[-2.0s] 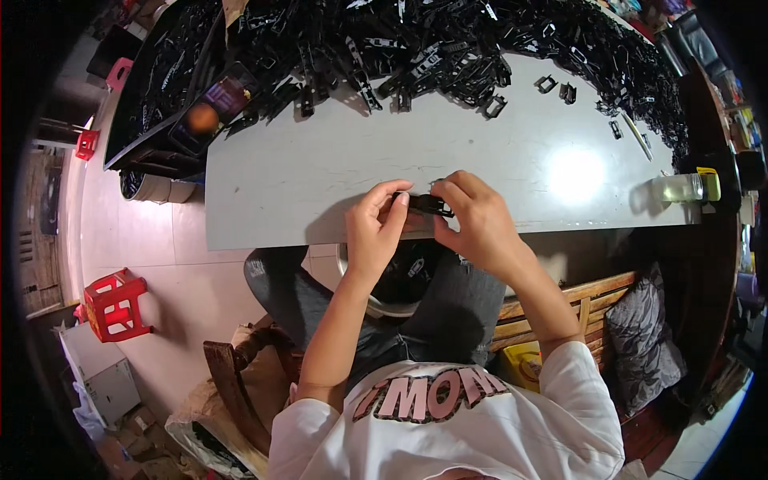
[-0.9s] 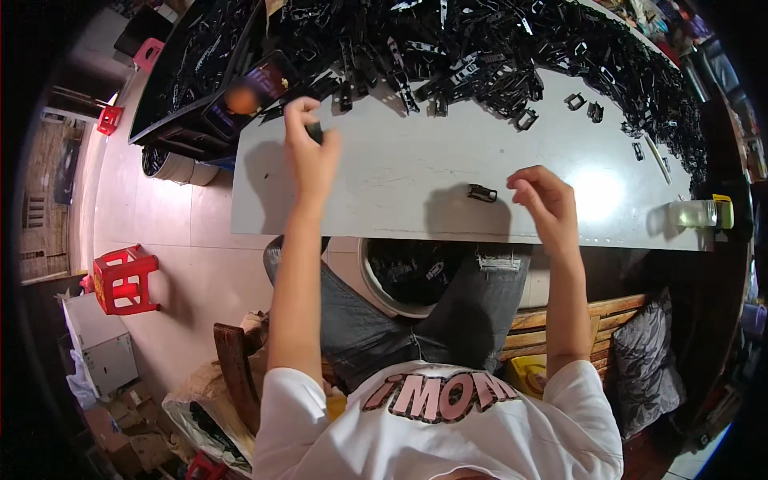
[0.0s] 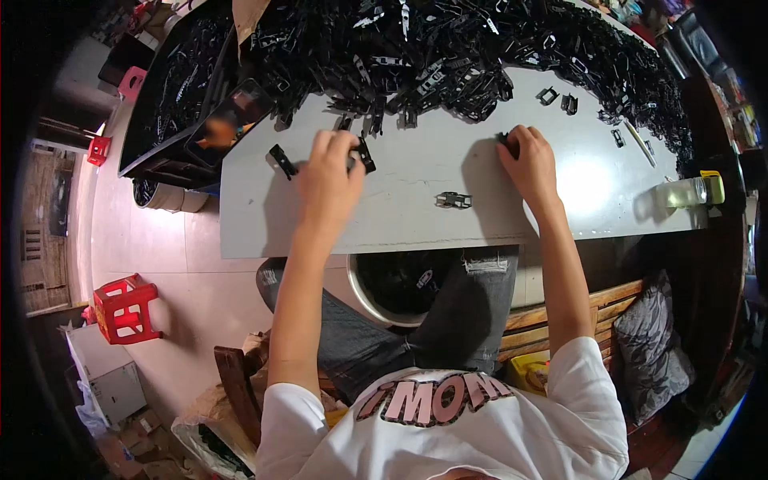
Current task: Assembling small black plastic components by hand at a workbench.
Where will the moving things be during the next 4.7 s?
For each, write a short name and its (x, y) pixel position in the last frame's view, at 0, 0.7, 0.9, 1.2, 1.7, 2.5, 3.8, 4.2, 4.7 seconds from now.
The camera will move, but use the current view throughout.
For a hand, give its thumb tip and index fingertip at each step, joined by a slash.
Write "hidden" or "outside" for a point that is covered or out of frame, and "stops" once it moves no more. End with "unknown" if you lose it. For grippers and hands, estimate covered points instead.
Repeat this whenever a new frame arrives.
black rectangular plastic frame: (508, 143) (473, 198) (455, 200) (445, 210) (420, 225) hidden hidden hidden hidden
long black plastic lever: (350, 162) (385, 215) (394, 227) (407, 222) (405, 222) (362, 227) (378, 208) (383, 209) (404, 191)
long black plastic lever: (365, 155) (314, 177) stops
black slotted plastic insert: hidden hidden hidden hidden hidden hidden (488, 138) (469, 193) (469, 193)
left hand: (355, 165)/(354, 142) (395, 217)/(388, 200) (401, 232)/(396, 213) (410, 229)/(407, 206) (412, 230)/(410, 205) (364, 212)/(363, 213) (390, 204)/(394, 196) (396, 200)/(398, 194) (420, 187)/(424, 163)
right hand: (503, 142)/(510, 137) (471, 203)/(471, 183) (461, 207)/(457, 187) (452, 215)/(447, 193) (440, 231)/(427, 209) (473, 165)/(471, 154) (504, 134)/(490, 134) (484, 163)/(491, 164) (489, 130)/(490, 141)

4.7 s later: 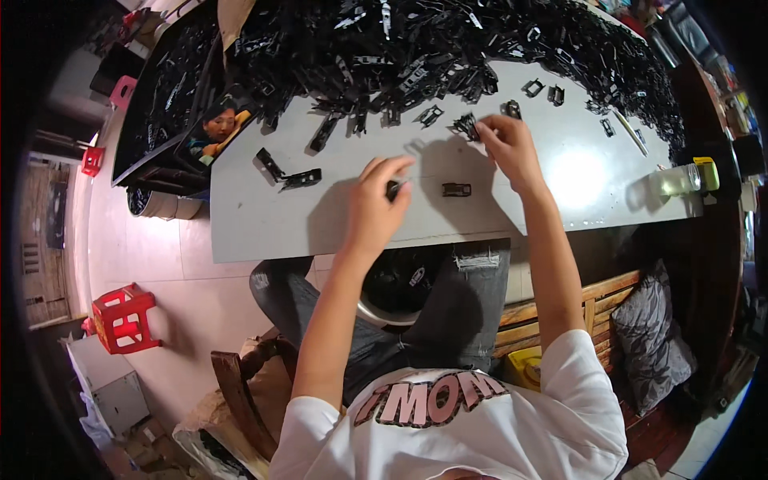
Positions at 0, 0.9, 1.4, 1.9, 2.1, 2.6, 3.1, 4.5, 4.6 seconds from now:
long black plastic lever: (301, 179) (301, 179) (338, 175) (398, 213) (397, 215) (382, 216) (388, 213) hidden hidden
black slotted plastic insert: (463, 127) (448, 163) stops
black slotted plastic insert: (472, 124) (480, 142) (465, 146) stops
black rectangular plastic frame: (512, 110) (512, 110) (519, 114) (474, 183) (463, 190) (414, 212) (406, 221) hidden hidden
black rectangular plastic frame: (533, 89) (533, 89) (533, 89) (533, 89) (533, 89) (533, 89) (533, 89) (502, 155) (502, 156)
black rectangular plastic frame: (556, 95) (556, 95) (556, 95) (556, 95) (556, 95) (556, 95) (556, 95) (517, 135) (517, 135)
left hand: (409, 184)/(413, 161) (395, 178)/(393, 149) (345, 185)/(338, 164) (391, 222)/(385, 206) (388, 223)/(385, 206) (393, 223)/(390, 205) (406, 211)/(400, 197) (273, 155)/(259, 140) (275, 153)/(260, 137)
right hand: (478, 126)/(479, 137) (485, 132)/(480, 133) (515, 109)/(531, 105) (477, 195)/(472, 173) (467, 202)/(459, 180) (427, 222)/(420, 202) (417, 230)/(413, 203) (498, 159)/(498, 137) (498, 159)/(500, 139)

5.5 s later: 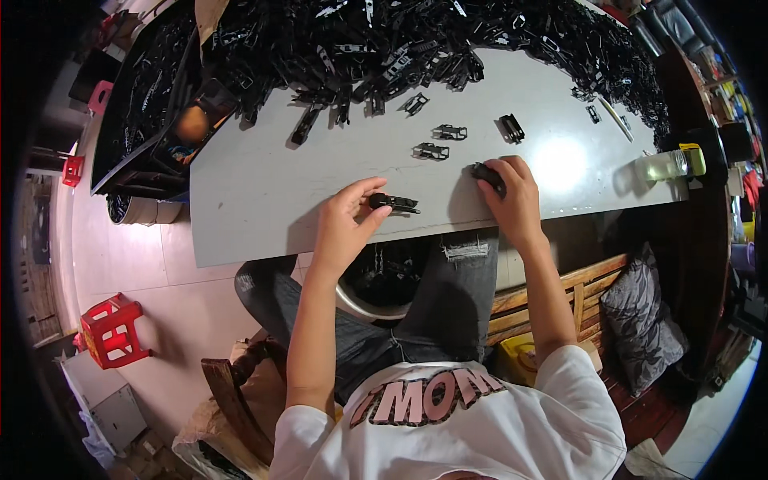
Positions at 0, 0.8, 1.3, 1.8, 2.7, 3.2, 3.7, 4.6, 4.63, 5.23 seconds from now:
long black plastic lever: (392, 203) (380, 194) (380, 192) (382, 200) hidden hidden hidden hidden hidden hidden
long black plastic lever: (305, 125) (305, 125) (305, 125) (305, 125) (305, 125) (318, 168) (383, 192) (376, 197) stops
black slotted plastic insert: (431, 151) (406, 188) hidden hidden hidden hidden hidden hidden hidden hidden
black slotted plastic insert: (449, 132) (449, 132) (449, 132) (449, 132) (449, 132) (449, 132) (449, 132) (401, 192) (401, 192) hidden
black rectangular plastic frame: (487, 176) (407, 188) (397, 192) (396, 203) hidden hidden hidden hidden hidden hidden
black rectangular plastic frame: (511, 128) (511, 128) (511, 128) (511, 128) (511, 128) (505, 129) (470, 137) (411, 191) (410, 191) (400, 199)
left hand: (385, 209)/(384, 184) (386, 205)/(385, 181) (390, 199)/(389, 176) (394, 202)/(391, 175) (295, 130)/(285, 124) (318, 173)/(312, 157) (376, 192)/(377, 185) (385, 189)/(380, 183) (385, 189)/(380, 183) (385, 199)/(379, 184)
right hand: (487, 178)/(491, 157) (419, 194)/(409, 172) (417, 200)/(404, 177) (410, 209)/(402, 185) (509, 147)/(511, 145) (500, 140)/(504, 119) (477, 149)/(475, 129) (419, 200)/(407, 179) (419, 201)/(407, 180) (402, 209)/(410, 199)

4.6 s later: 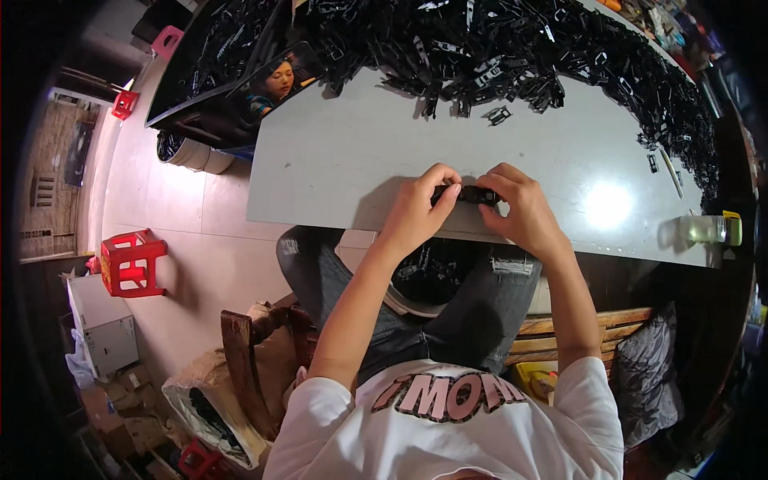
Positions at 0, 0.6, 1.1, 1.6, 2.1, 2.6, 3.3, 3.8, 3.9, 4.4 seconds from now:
long black plastic lever: (449, 193) (451, 197) (424, 174) hidden hidden hidden hidden hidden hidden hidden
black slotted plastic insert: (497, 115) (497, 115) (509, 135) (513, 175) (513, 175) (513, 175) (513, 174) (484, 194) (485, 193) hidden
long black plastic lever: hidden hidden hidden (422, 95) (448, 178) (450, 184) (465, 193) (456, 187) (458, 187) (468, 195)
black rectangular plastic frame: hidden hidden hidden hidden hidden hidden (526, 174) (494, 197) (495, 196) (488, 205)
black rectangular plastic frame: hidden hidden hidden hidden (555, 118) (576, 128) stops
left hand: (458, 188)/(454, 181) (457, 197)/(454, 181) (437, 153)/(430, 157) (423, 109)/(414, 100) (459, 182)/(455, 157) (458, 184)/(456, 175) (461, 199)/(463, 180) (464, 197)/(469, 175) (466, 198)/(472, 175) (467, 199)/(474, 172)
right hand: (487, 207)/(480, 184) (469, 211)/(478, 203) (517, 139)/(508, 120) (544, 137)/(537, 115) (554, 119)/(551, 97) (556, 172)/(549, 154) (523, 183)/(524, 160) (493, 204)/(489, 181) (491, 205)/(486, 181) (475, 210)/(491, 202)

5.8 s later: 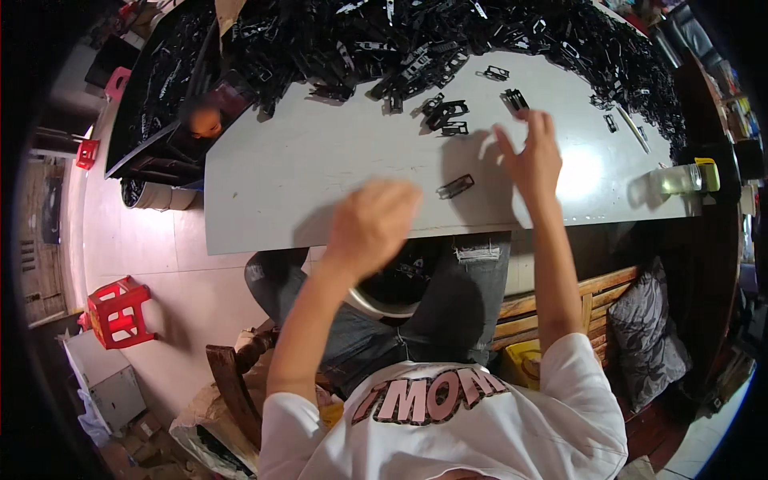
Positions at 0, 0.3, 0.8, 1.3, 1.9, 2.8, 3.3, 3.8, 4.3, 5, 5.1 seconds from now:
black rectangular plastic frame: (516, 102) (508, 106) (510, 142) (462, 188) (417, 206) hidden hidden hidden hidden hidden hidden
black slotted plastic insert: (455, 186) (455, 186) (455, 186) (456, 192) (414, 204) hidden hidden hidden hidden hidden hidden
long black plastic lever: (330, 92) (339, 91) (361, 162) (397, 210) (384, 205) (383, 216) (359, 129) hidden hidden hidden hidden
black slotted plastic insert: (455, 128) (455, 128) (455, 128) (455, 128) (455, 128) (457, 133) (470, 159) stops
black rectangular plastic frame: hidden hidden hidden hidden hidden hidden (438, 119) (437, 114) (514, 148) (518, 153) (505, 161)
long black plastic lever: hidden hidden hidden hidden hidden hidden hidden (338, 109) (397, 181) (401, 192) (410, 199)
left hand: (404, 208)/(412, 193) (348, 107)/(344, 85) (361, 155)/(350, 146) (394, 201)/(394, 192) (395, 197)/(392, 192) (389, 198)/(385, 195) (368, 125)/(368, 107) (340, 121)/(329, 109) (389, 190)/(383, 173) (397, 202)/(393, 186) (405, 205)/(403, 189)
right hand: (494, 129)/(516, 116) (513, 114)/(514, 102) (512, 145)/(519, 136) (473, 196)/(460, 177) (425, 217)/(415, 194) (460, 141)/(465, 129) (480, 155)/(478, 155) (448, 124)/(442, 120) (506, 149)/(509, 131) (513, 153)/(516, 138) (501, 160)/(505, 147)

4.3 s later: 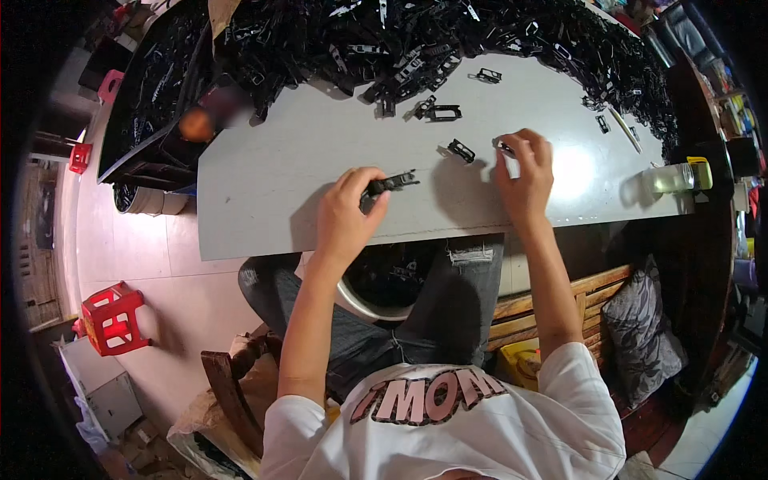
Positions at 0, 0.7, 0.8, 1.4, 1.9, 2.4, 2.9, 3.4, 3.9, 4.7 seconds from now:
black slotted plastic insert: (461, 151) (461, 151) (461, 151) (465, 171) hidden hidden hidden hidden hidden hidden
black rectangular plastic frame: (506, 149) (511, 154) (498, 162) (475, 174) (413, 197) (412, 203) hidden hidden hidden hidden
long black plastic lever: (390, 184) (394, 195) (403, 202) (402, 199) (392, 200) (393, 204) (360, 189) hidden hidden hidden
black rectangular plastic frame: (444, 113) (444, 113) (444, 113) (444, 113) (444, 113) (444, 113) (461, 133) (489, 152) (488, 161) (455, 152)
black slotted plastic insert: (424, 108) (424, 108) (424, 108) (424, 108) (424, 108) (424, 108) (424, 108) (431, 117) (426, 132) (426, 132)
long black plastic lever: hidden hidden hidden hidden hidden hidden hidden hidden (373, 93) (387, 192)
left hand: (381, 193)/(376, 176) (390, 205)/(386, 189) (398, 208)/(395, 192) (398, 206)/(397, 188) (403, 206)/(401, 180) (395, 202)/(396, 184) (383, 177)/(377, 173) (431, 125)/(422, 117) (366, 104)/(357, 91) (385, 199)/(382, 183)
right hand: (498, 150)/(502, 133) (506, 154)/(509, 139) (494, 161)/(497, 148) (469, 183)/(472, 163) (424, 211)/(415, 190) (410, 213)/(421, 210) (467, 137)/(461, 122) (493, 152)/(491, 141) (495, 152)/(492, 142) (456, 167)/(459, 147)

